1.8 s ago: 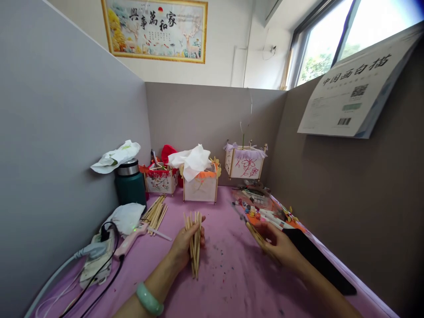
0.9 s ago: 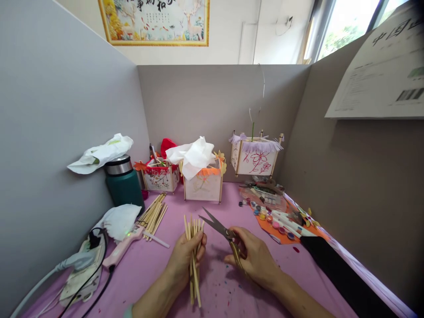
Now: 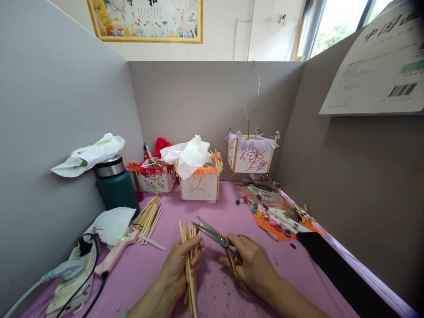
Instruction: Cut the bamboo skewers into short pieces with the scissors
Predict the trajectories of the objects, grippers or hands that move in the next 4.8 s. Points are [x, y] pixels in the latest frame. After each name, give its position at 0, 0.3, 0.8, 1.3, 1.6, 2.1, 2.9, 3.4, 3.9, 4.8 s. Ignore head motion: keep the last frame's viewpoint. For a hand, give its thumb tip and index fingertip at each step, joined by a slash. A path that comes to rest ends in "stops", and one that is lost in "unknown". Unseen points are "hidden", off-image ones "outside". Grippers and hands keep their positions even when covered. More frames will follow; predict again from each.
gold-handled scissors: [226, 244] [226, 244] [226, 245] [234, 236] [229, 239] [226, 244] [226, 243] [225, 246] [229, 245] [229, 245]
left hand: [202, 236]/[204, 246] [200, 237]/[202, 248] [203, 239]/[203, 247] [201, 236]/[202, 243] [199, 235]/[199, 237] [202, 236]/[202, 244] [200, 235]/[199, 238] [199, 238]/[199, 243] [199, 237]/[198, 236] [199, 235]/[200, 244]
right hand: [224, 259]/[227, 246] [227, 256]/[228, 248] [229, 255]/[229, 248] [230, 250]/[233, 241] [227, 254]/[230, 236] [226, 258]/[228, 241] [226, 260]/[229, 245] [229, 258]/[229, 252] [231, 256]/[234, 256] [237, 253]/[234, 249]

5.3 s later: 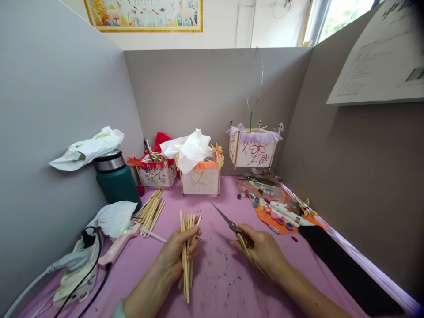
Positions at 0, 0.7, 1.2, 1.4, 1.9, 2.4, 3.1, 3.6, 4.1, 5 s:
gold-handled scissors: [236, 230] [234, 234] [232, 236] [231, 239] [231, 237] [231, 238] [231, 237] [234, 232] [232, 232] [239, 224]
bundle of bamboo skewers: [187, 255] [191, 255] [190, 256] [189, 255] [189, 260] [190, 259] [190, 260] [191, 246] [196, 244] [196, 265]
left hand: [199, 228]/[200, 224] [200, 227]/[205, 234] [200, 226]/[201, 226] [198, 224]/[201, 237] [203, 226]/[204, 231] [200, 225]/[205, 236] [201, 227]/[204, 232] [191, 217]/[190, 217] [194, 218]/[192, 218] [216, 241]/[222, 234]
right hand: [234, 241]/[238, 240] [234, 246]/[237, 241] [235, 247]/[234, 241] [233, 249]/[231, 239] [237, 246]/[231, 240] [232, 248]/[231, 233] [244, 247]/[234, 236] [226, 244]/[225, 235] [222, 249]/[222, 236] [231, 235]/[230, 227]

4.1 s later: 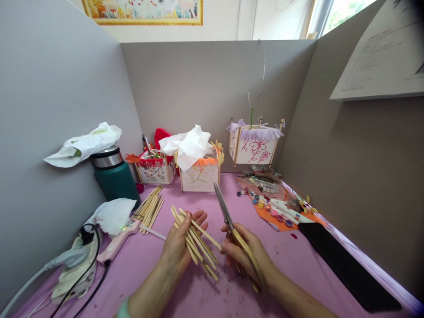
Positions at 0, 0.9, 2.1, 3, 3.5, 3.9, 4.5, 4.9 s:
gold-handled scissors: [232, 229] [240, 221] [229, 235] [229, 236] [230, 233] [246, 221] [238, 222] [229, 230]
bundle of bamboo skewers: [195, 241] [195, 262] [186, 256] [186, 256] [186, 247] [190, 252] [192, 260] [185, 254]
left hand: [193, 215]/[191, 215] [216, 238]/[222, 231] [197, 223]/[200, 217] [196, 222]/[198, 217] [190, 213]/[187, 213] [191, 212]/[196, 220] [212, 236]/[221, 226] [196, 224]/[199, 217]
right hand: [221, 246]/[221, 233] [231, 233]/[230, 224] [236, 242]/[232, 247] [236, 244]/[233, 246] [222, 249]/[221, 240] [238, 231]/[234, 224] [232, 234]/[231, 226] [238, 240]/[231, 232]

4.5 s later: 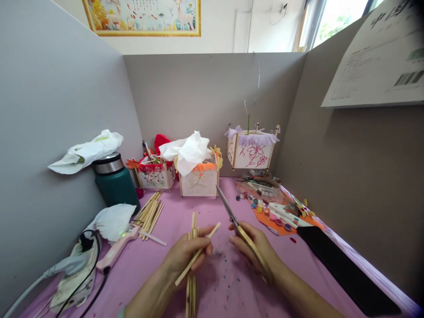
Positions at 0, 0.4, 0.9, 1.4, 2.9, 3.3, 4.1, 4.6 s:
gold-handled scissors: [237, 226] [228, 235] [232, 226] [237, 226] hidden [245, 222] hidden hidden
bundle of bamboo skewers: [192, 265] [184, 260] [163, 266] [169, 286] outside [123, 296] [105, 317] [110, 311]
left hand: [212, 241]/[220, 231] [195, 229]/[199, 221] [185, 230]/[183, 221] [188, 272]/[184, 277] [141, 288]/[137, 290] [132, 297]/[140, 272] [115, 298]/[121, 275] [127, 293]/[124, 280]
right hand: [231, 238]/[230, 231] [237, 245]/[230, 237] [240, 240]/[235, 220] [243, 237]/[240, 223] unknown

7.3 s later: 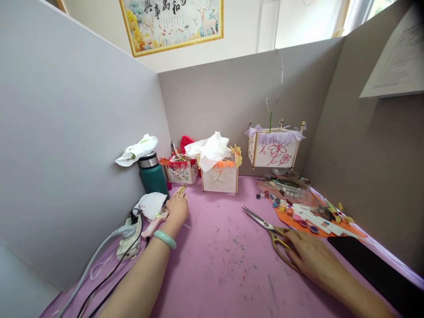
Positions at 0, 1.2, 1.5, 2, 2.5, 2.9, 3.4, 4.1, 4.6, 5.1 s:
gold-handled scissors: [272, 229] [269, 209] [261, 206] [257, 210] [249, 223] [249, 225] [248, 229] stops
pair of bamboo skewers: hidden [211, 208] [237, 242] [225, 233] [220, 230] [216, 221] [214, 223] [213, 221] [211, 227] [211, 229]
left hand: [187, 205]/[183, 201] [211, 202]/[216, 210] [243, 229]/[247, 235] [229, 218]/[235, 223] [225, 216]/[227, 215] [224, 214]/[222, 228] [224, 215]/[223, 227] [224, 216]/[221, 229] [222, 217]/[224, 220] [223, 215]/[223, 217]
right hand: [286, 246]/[282, 242] [257, 219]/[260, 208] [246, 212]/[252, 203] [248, 220]/[251, 211] [254, 232]/[252, 219] [252, 234]/[251, 223] [249, 238]/[250, 230] [255, 236]/[251, 233] [254, 235]/[254, 235] [256, 236]/[250, 230]

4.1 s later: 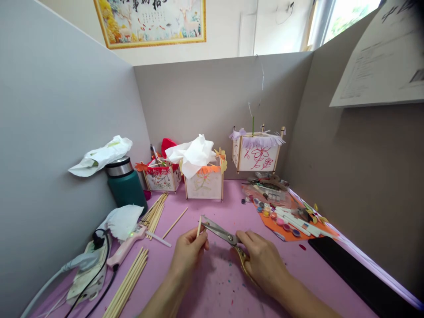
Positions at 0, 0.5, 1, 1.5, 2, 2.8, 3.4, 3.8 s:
pair of bamboo skewers: [197, 237] [195, 244] [195, 247] [199, 249] [202, 246] [203, 243] [201, 236] [204, 241]
left hand: [209, 230]/[206, 246] [208, 231]/[209, 233] [208, 229]/[208, 231] [211, 229]/[211, 241] [207, 228]/[211, 241] [209, 229]/[214, 234] [206, 227]/[210, 229] [208, 228]/[210, 243]

